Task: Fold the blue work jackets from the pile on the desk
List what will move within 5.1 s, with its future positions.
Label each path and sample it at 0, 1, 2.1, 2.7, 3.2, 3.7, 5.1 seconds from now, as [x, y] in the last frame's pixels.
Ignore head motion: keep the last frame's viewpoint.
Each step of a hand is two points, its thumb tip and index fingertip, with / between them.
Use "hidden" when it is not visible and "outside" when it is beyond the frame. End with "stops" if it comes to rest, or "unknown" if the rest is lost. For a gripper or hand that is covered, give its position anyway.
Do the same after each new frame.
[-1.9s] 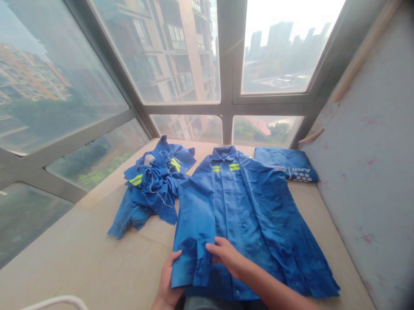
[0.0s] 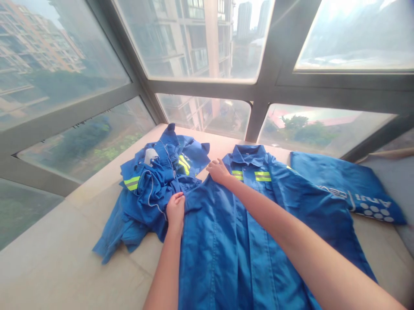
blue work jacket with yellow chest stripes: [259, 245] [281, 279] [266, 251] [265, 247] [272, 256] [265, 251] [258, 253]
left hand: [185, 196]/[184, 194] outside/[175, 294] [235, 256]/[232, 234] [272, 307]/[275, 284] outside outside outside/[185, 299]
right hand: [212, 172]/[208, 172] outside [295, 269]/[288, 247] outside/[378, 293] outside [334, 194]/[328, 193] [266, 202]/[261, 192]

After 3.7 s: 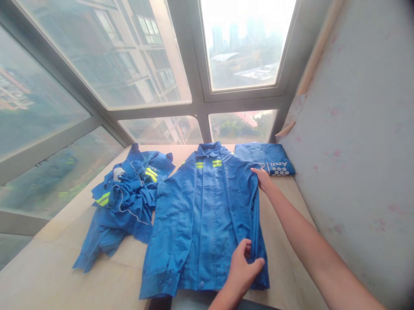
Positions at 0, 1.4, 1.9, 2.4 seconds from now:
blue work jacket with yellow chest stripes: [208, 217] [212, 224] [215, 223] [215, 222]
left hand: [261, 263]/[253, 245] [168, 283]/[161, 277] unknown
right hand: [249, 168]/[249, 168] [217, 188]/[214, 181] [162, 199]/[169, 192] [198, 181]/[196, 178]

